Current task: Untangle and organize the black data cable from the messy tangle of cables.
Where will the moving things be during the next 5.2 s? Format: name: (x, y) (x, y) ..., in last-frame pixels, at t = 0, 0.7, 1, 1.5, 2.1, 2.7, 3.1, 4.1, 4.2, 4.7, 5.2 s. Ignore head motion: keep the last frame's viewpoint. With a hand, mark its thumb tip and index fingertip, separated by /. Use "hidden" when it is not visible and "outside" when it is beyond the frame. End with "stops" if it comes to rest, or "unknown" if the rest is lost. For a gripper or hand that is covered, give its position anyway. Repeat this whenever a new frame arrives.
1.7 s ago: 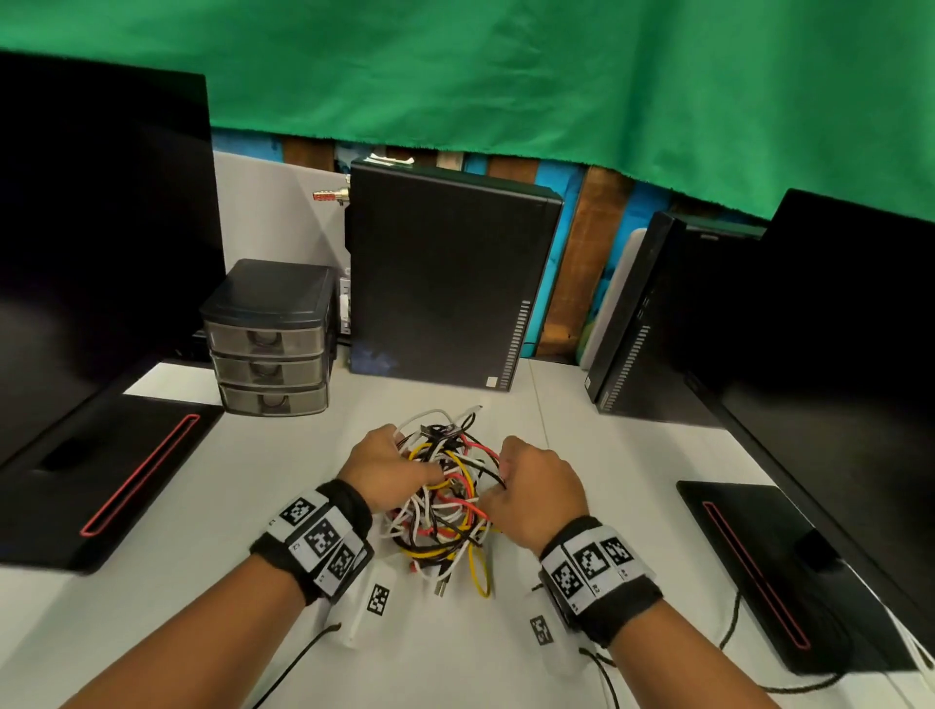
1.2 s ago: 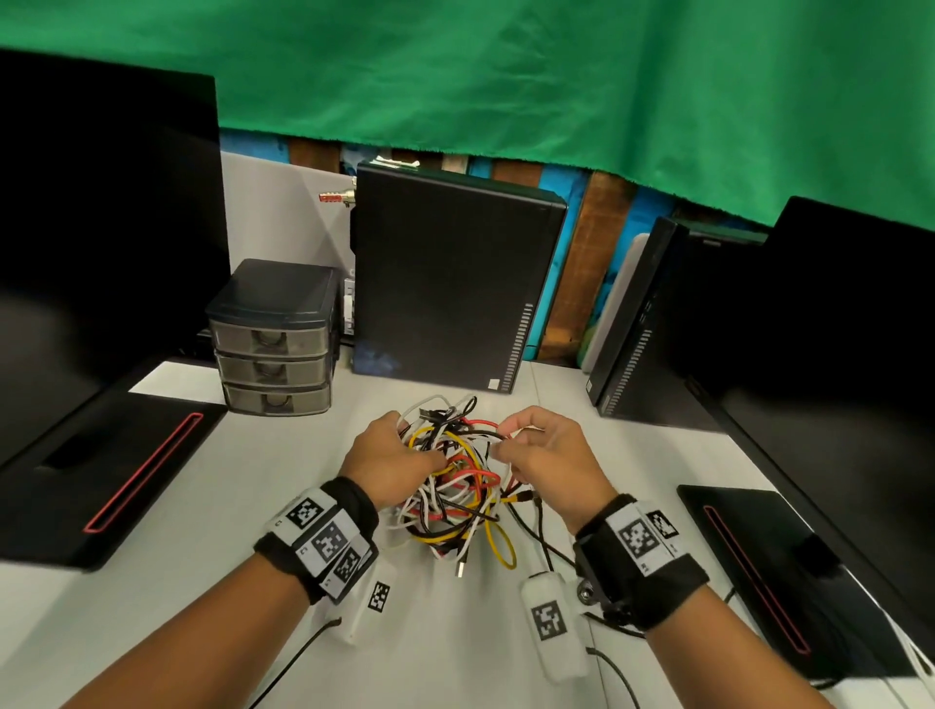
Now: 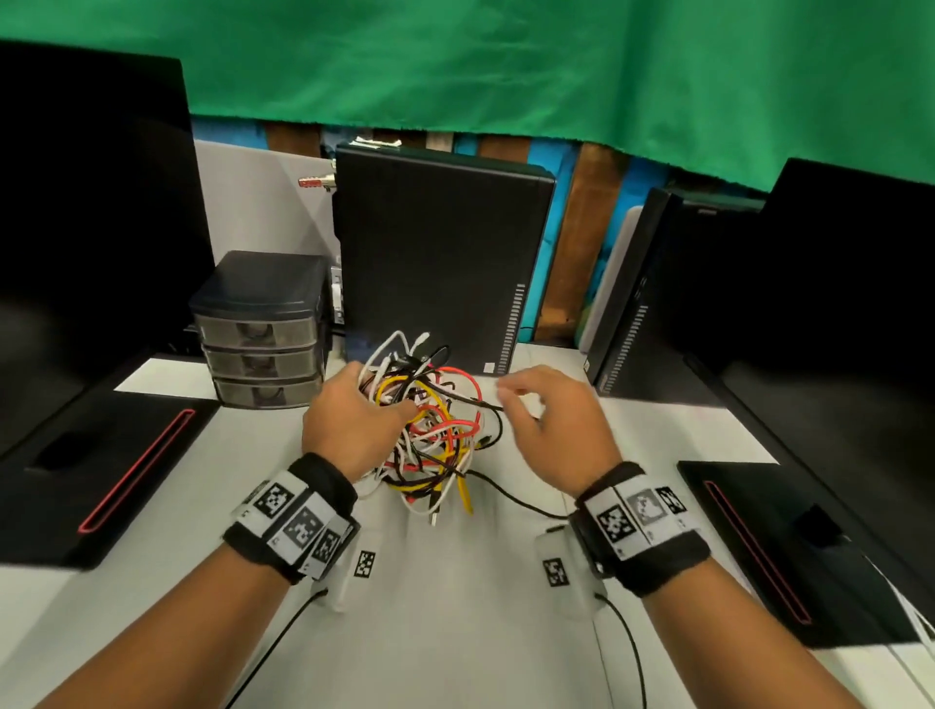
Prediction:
tangled bundle of multicolored cables: (419, 424) (371, 423) (417, 425) (393, 412) (331, 393) (404, 397) (392, 411) (448, 415) (447, 413) (440, 482) (447, 492)
black data cable: (504, 493) (514, 516) (502, 500) (512, 515) (519, 489) (507, 486) (544, 478) (527, 479) (609, 422) (615, 422) (615, 417)
left hand: (413, 398)/(394, 384) (362, 392)/(334, 386) (413, 399)/(391, 385) (385, 382)/(361, 375) (303, 372)/(289, 363) (385, 373)/(372, 349) (373, 385)/(364, 371) (427, 395)/(437, 399) (430, 401)/(441, 402) (401, 411)/(363, 411) (481, 526)/(452, 443)
right hand: (502, 388)/(498, 377) (682, 394)/(676, 386) (484, 388)/(489, 370) (581, 347)/(569, 359) (712, 351)/(716, 341) (463, 414)/(481, 413) (635, 360)/(646, 355) (524, 390)/(522, 418) (478, 409)/(506, 466) (512, 471)/(503, 473) (512, 436)/(510, 459)

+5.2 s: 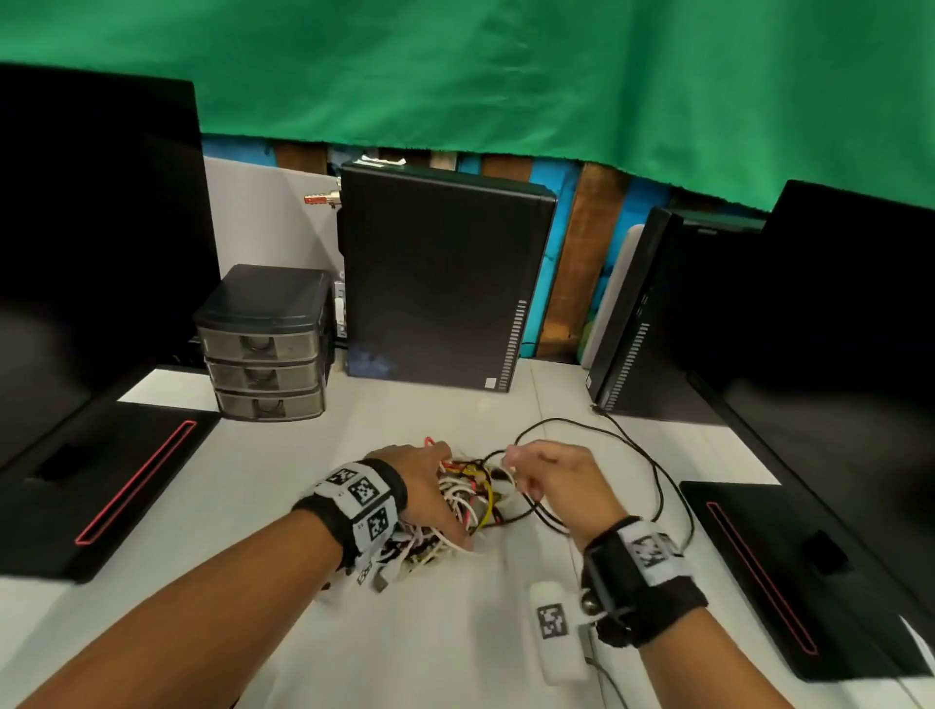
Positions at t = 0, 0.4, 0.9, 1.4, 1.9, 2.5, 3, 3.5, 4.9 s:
tangled bundle of multicolored cables: (444, 509) (447, 474) (430, 468) (364, 421) (416, 441) (370, 419) (416, 442) (345, 416) (394, 472)
black data cable: (614, 436) (553, 522) (579, 414) (557, 489) (485, 517) (537, 458) (628, 469) (565, 606) (638, 460)
left hand: (478, 544)/(450, 458) (472, 496)/(434, 433) (459, 484)/(419, 433) (400, 418)/(339, 386) (443, 452)/(389, 409) (410, 425)/(349, 385) (445, 455)/(394, 409) (377, 424)/(315, 394) (424, 431)/(392, 430)
right hand: (510, 454)/(508, 477) (498, 432)/(502, 473) (458, 440)/(463, 467) (611, 420)/(624, 401) (463, 407)/(465, 416) (571, 398)/(582, 381) (467, 399)/(464, 413) (753, 386)/(773, 376) (488, 456)/(476, 459)

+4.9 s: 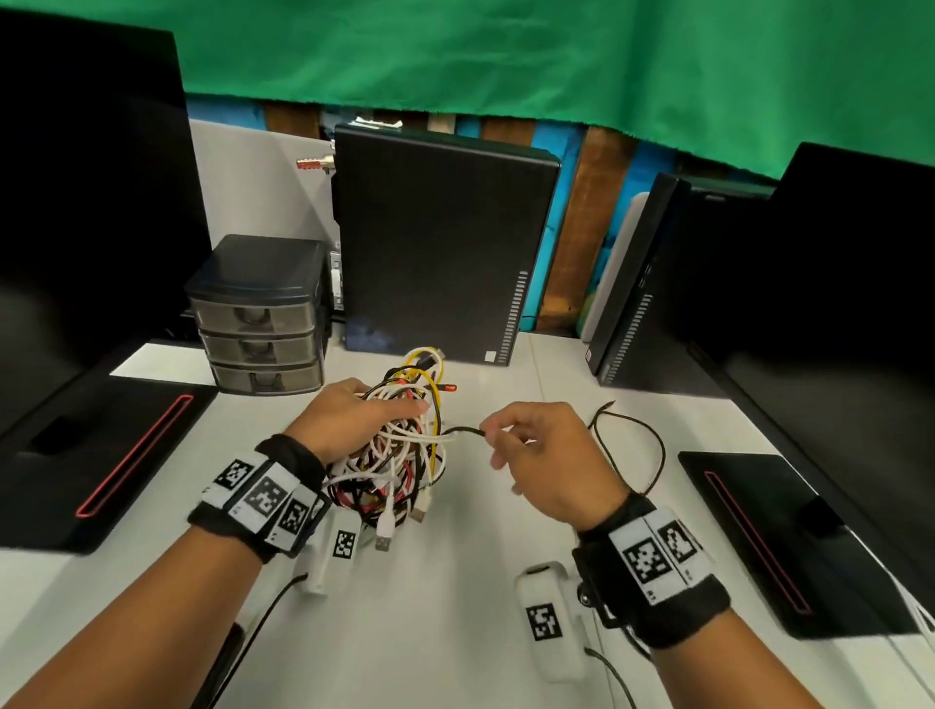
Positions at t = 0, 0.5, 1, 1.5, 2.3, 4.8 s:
tangled bundle of multicolored cables: (396, 443) (428, 454) (406, 425) (411, 426) (408, 407) (321, 375)
black data cable: (643, 428) (641, 423) (582, 419) (574, 451) (528, 401) (485, 473)
left hand: (426, 402)/(393, 402) (440, 403)/(452, 417) (400, 365)/(431, 368) (400, 373)/(436, 379) (401, 361)/(427, 382) (302, 320)/(322, 328)
right hand: (491, 426)/(479, 429) (471, 387)/(462, 388) (474, 433)/(469, 451) (466, 453)/(458, 450) (456, 432)/(453, 458) (494, 424)/(488, 457)

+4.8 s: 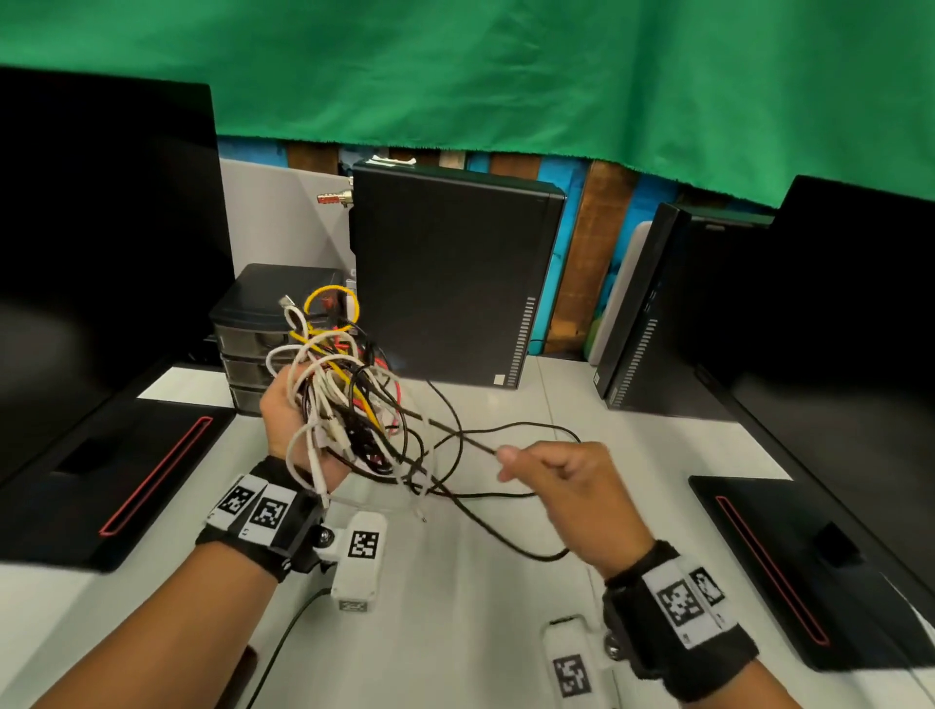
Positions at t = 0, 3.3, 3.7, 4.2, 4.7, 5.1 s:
tangled bundle of multicolored cables: (340, 398) (353, 377) (371, 385) (422, 399) (436, 376) (433, 382)
black data cable: (497, 494) (546, 528) (554, 551) (556, 550) (563, 556) (562, 556)
left hand: (323, 346)/(342, 353) (320, 343)/(334, 337) (343, 346)/(381, 335) (397, 346)/(424, 348) (412, 346)/(415, 342) (395, 360)/(419, 344)
right hand: (505, 446)/(500, 478) (582, 436)/(579, 429) (516, 465)/(492, 456) (511, 444)/(496, 436) (553, 450)/(539, 451) (534, 452)/(517, 453)

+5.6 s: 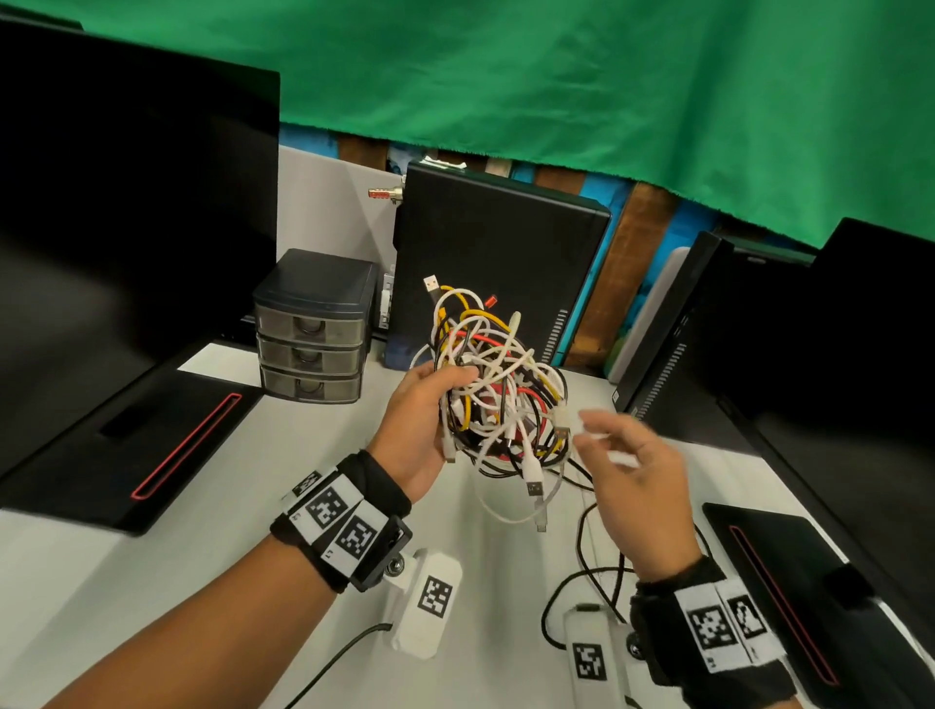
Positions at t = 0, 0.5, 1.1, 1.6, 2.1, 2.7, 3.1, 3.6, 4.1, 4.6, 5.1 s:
tangled bundle of multicolored cables: (497, 395) (511, 400) (480, 395) (486, 438) (492, 440) (448, 409) (452, 415) (440, 414) (425, 405) (421, 401) (424, 390)
black data cable: (584, 566) (574, 620) (594, 556) (595, 539) (581, 567) (551, 512) (542, 542) (539, 499) (536, 505) (564, 498) (572, 515)
left hand: (477, 372)/(474, 361) (504, 392)/(491, 362) (469, 372)/(456, 356) (477, 407)/(462, 395) (483, 408)/(480, 400) (443, 374)/(441, 377) (448, 383)/(440, 388) (428, 390)/(430, 380) (421, 376)/(422, 376) (418, 371)/(422, 371) (411, 360)/(414, 370)
right hand: (581, 434)/(574, 420) (551, 382)/(557, 385) (586, 389)/(591, 377) (750, 328)/(750, 342) (544, 459)/(535, 455) (572, 414)/(558, 399) (523, 451)/(512, 445) (567, 414)/(559, 423) (544, 386)/(534, 387) (636, 365)/(630, 368) (612, 402)/(637, 366)

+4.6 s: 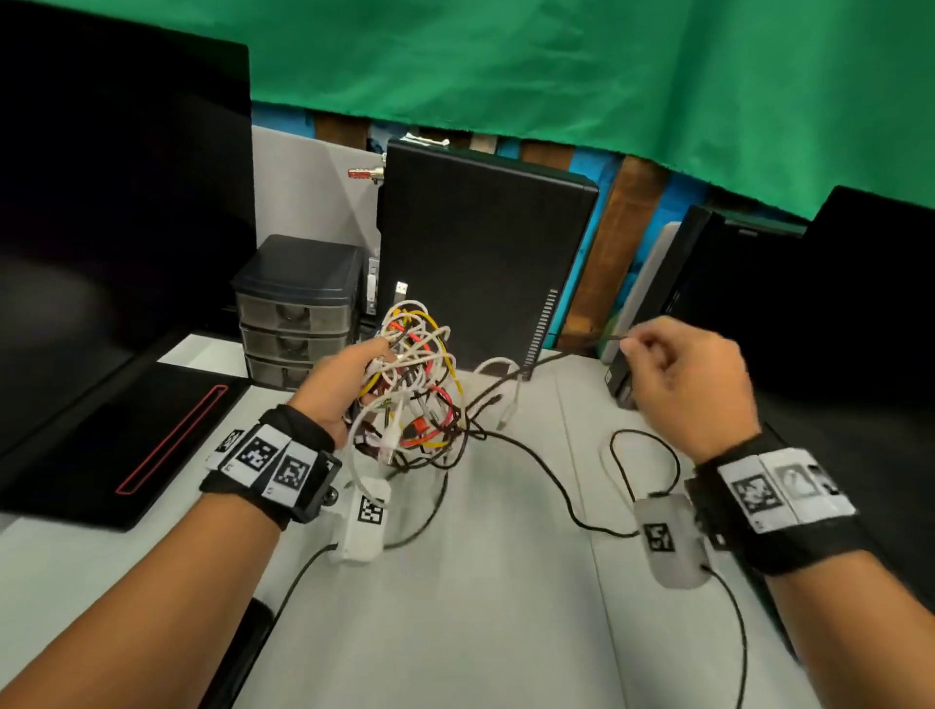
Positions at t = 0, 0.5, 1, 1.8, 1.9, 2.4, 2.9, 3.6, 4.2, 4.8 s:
tangled bundle of multicolored cables: (409, 387) (410, 375) (418, 378) (428, 382) (434, 381) (429, 371) (423, 374) (402, 376) (413, 371) (409, 380)
black data cable: (555, 479) (565, 496) (641, 429) (654, 437) (649, 454) (598, 528) (574, 526) (597, 518) (597, 510) (611, 539)
left hand: (403, 357)/(409, 357) (396, 345)/(399, 356) (406, 349)/(412, 353) (416, 353)/(411, 346) (424, 354)/(416, 342) (430, 353)/(404, 329) (413, 355)/(405, 339) (387, 357)/(391, 354) (394, 346)/(396, 351) (394, 358)/(412, 357)
right hand: (626, 343)/(620, 347) (602, 382)/(627, 345) (490, 402)/(490, 393) (480, 390)/(480, 366) (465, 409)/(476, 408) (685, 284)/(671, 292) (511, 391)/(510, 377) (754, 294)/(737, 304) (583, 419)/(561, 431) (636, 447)/(637, 437)

